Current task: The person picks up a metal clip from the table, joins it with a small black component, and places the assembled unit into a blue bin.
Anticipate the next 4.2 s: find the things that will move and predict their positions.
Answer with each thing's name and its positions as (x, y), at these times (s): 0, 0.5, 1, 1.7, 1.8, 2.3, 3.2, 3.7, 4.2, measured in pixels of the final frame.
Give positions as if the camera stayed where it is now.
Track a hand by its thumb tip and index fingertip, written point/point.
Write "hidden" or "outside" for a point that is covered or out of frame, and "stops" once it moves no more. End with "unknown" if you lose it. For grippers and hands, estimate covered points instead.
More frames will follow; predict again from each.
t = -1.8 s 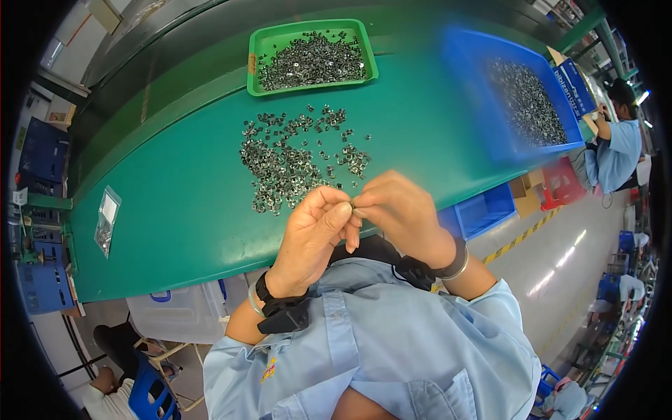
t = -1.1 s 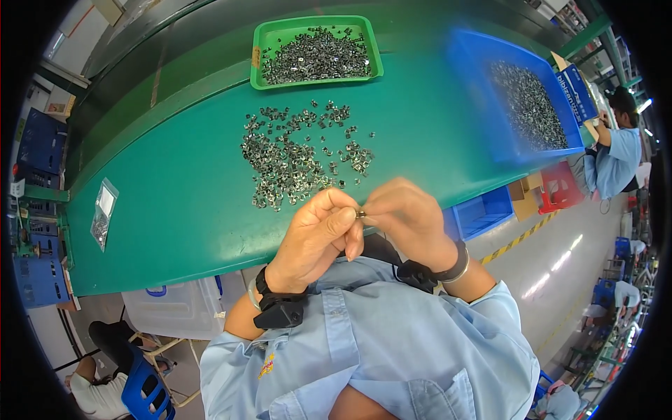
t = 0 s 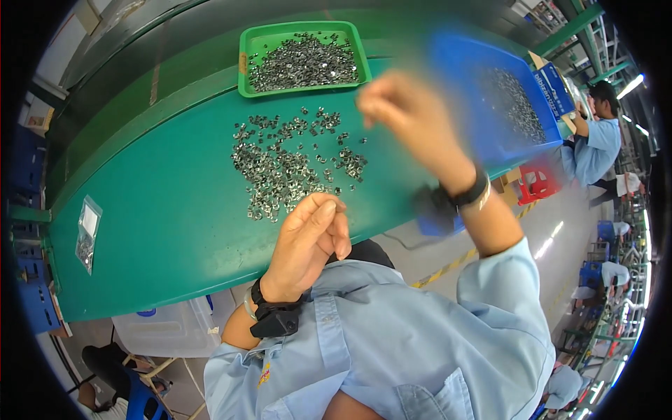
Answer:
small dark metal clip: (363, 140) (363, 139) (367, 189) (355, 211) (355, 209) (361, 220) (365, 224) (362, 195) hidden
left hand: (329, 204)/(344, 209) (331, 211)/(345, 213) (346, 201)/(357, 201) (345, 210)/(355, 209) (345, 209)/(355, 208) (348, 214)/(353, 218) (353, 218)/(359, 218) (336, 206)/(349, 208) (332, 215)/(347, 213)
right hand: (364, 109)/(364, 104) (374, 141)/(370, 131) (372, 194)/(375, 181) (367, 216)/(368, 207) (366, 215)/(367, 207) (365, 227)/(371, 217) (368, 227)/(373, 221) (367, 187)/(371, 179) (357, 115)/(352, 106)

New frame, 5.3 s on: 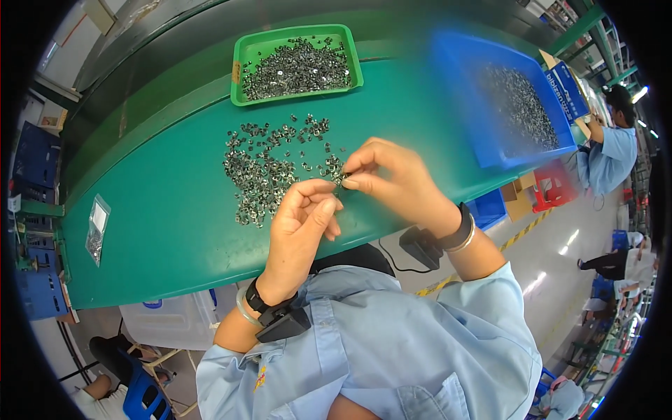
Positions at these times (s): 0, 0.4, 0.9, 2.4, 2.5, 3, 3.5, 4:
small dark metal clip: (344, 176) (340, 207) (331, 211) (335, 231) (338, 230) (346, 236) (343, 220) hidden
left hand: (324, 195)/(334, 190) (326, 200)/(341, 208) (319, 210)/(330, 209) (324, 225)/(330, 227) (326, 226)/(332, 228) (330, 227)/(338, 233) (322, 218)/(334, 222) (306, 220)/(318, 216)
right hand: (352, 187)/(352, 170) (344, 215)/(356, 203) (342, 217)/(342, 207) (342, 234)/(344, 224) (346, 234)/(347, 224) (352, 240)/(356, 232) (348, 222)/(352, 217) (335, 105)/(333, 97)

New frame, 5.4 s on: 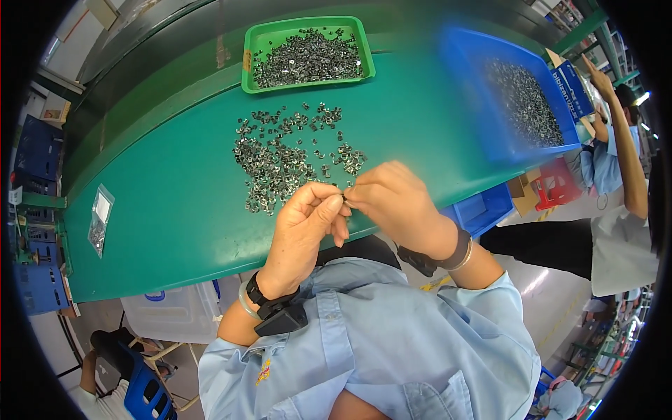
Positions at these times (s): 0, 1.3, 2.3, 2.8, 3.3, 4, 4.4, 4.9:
small dark metal clip: (343, 196) (352, 217) (351, 219) (348, 217) hidden hidden hidden hidden
small dark metal clip: hidden hidden hidden hidden hidden (366, 156) (360, 170) (347, 216)
left hand: (333, 199)/(342, 198) (341, 214)/(345, 217) (334, 217)/(342, 216) (336, 217)/(340, 215) (310, 205)/(321, 198) (312, 220)/(325, 214) (327, 206)/(339, 199) (335, 211)/(346, 207)
right hand: (356, 203)/(355, 194) (358, 223)/(360, 213) (353, 224)/(360, 219) (351, 220)/(356, 216) (328, 48)/(330, 42) (379, 164)/(377, 153) (370, 180)/(370, 165) (352, 223)/(348, 206)

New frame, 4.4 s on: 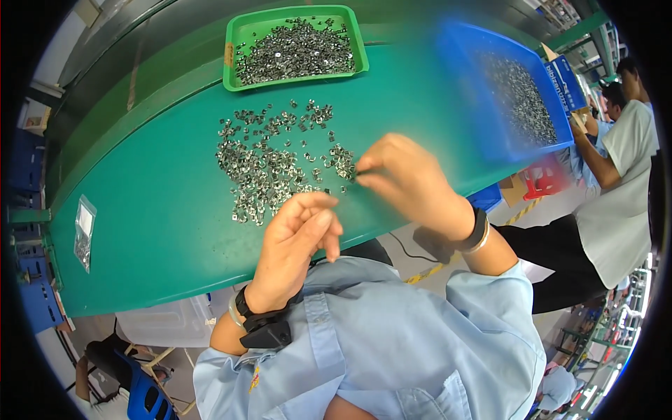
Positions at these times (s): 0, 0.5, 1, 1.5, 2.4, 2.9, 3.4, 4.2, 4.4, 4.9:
small dark metal clip: (356, 172) (344, 224) (339, 225) (340, 225) (355, 231) (355, 232) hidden hidden hidden hidden
small dark metal clip: hidden hidden hidden hidden hidden hidden hidden (356, 154) (366, 162) (348, 210)
left hand: (323, 214)/(334, 205) (331, 220)/(343, 214) (328, 226)/(339, 218) (330, 224)/(337, 221) (340, 227)/(346, 232) (345, 228)/(343, 234) (317, 216)/(334, 222) (323, 226)/(338, 228) (328, 211)/(347, 211) (335, 208)/(342, 214)
right hand: (366, 183)/(367, 168) (349, 231)/(346, 215) (347, 228)/(346, 218) (348, 229)/(347, 218) (358, 235)/(364, 227) (356, 236)/(362, 231) (347, 100)/(348, 93) (369, 157)/(364, 149) (374, 171)/(370, 163) (352, 217)/(355, 207)

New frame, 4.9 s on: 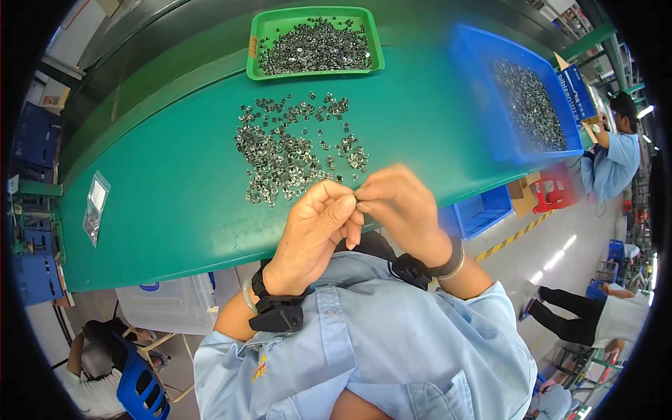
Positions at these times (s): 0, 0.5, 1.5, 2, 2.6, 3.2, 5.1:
small dark metal clip: (356, 197) (361, 210) (358, 208) (355, 212) (355, 209) hidden hidden
left hand: (344, 194)/(351, 201) (348, 205)/(354, 208) (342, 202)/(349, 212) (341, 206)/(347, 213) (339, 205)/(347, 212) (324, 194)/(338, 191) (331, 194)/(346, 201)
right hand: (360, 206)/(363, 195) (367, 216)/(370, 208) (361, 214)/(364, 208) (360, 216)/(364, 210) (361, 212)/(363, 207) (357, 129)/(359, 123) (354, 211)/(356, 201)

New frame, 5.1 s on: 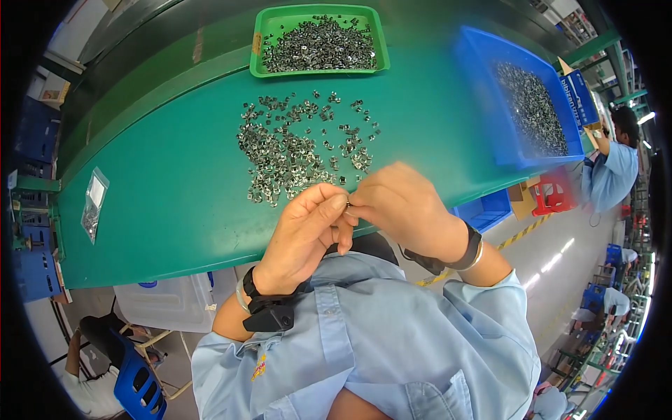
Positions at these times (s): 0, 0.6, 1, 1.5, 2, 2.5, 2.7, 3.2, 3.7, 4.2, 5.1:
small dark metal clip: (349, 204) (346, 204) (354, 210) (361, 215) (361, 213) (357, 204) hidden hidden hidden hidden hidden
small dark metal clip: hidden hidden hidden hidden hidden hidden hidden (371, 137) (377, 135) (369, 156) (350, 203)
left hand: (335, 195)/(350, 202) (335, 201)/(344, 203) (342, 205)/(349, 209) (345, 206)/(354, 213) (348, 206)/(353, 213) (342, 194)/(353, 205) (330, 190)/(345, 190) (331, 203)/(344, 201) (332, 199)/(346, 197) (346, 197)/(355, 196) (340, 202)/(349, 205)
right hand: (358, 212)/(360, 202) (358, 212)/(356, 202) (361, 218)/(364, 208) (367, 218)/(371, 212) (364, 218)/(368, 213) (361, 209)/(368, 202) (367, 148)/(368, 143) (387, 105)/(386, 96) (388, 142)/(386, 131) (364, 200)/(341, 181) (362, 212)/(362, 202)

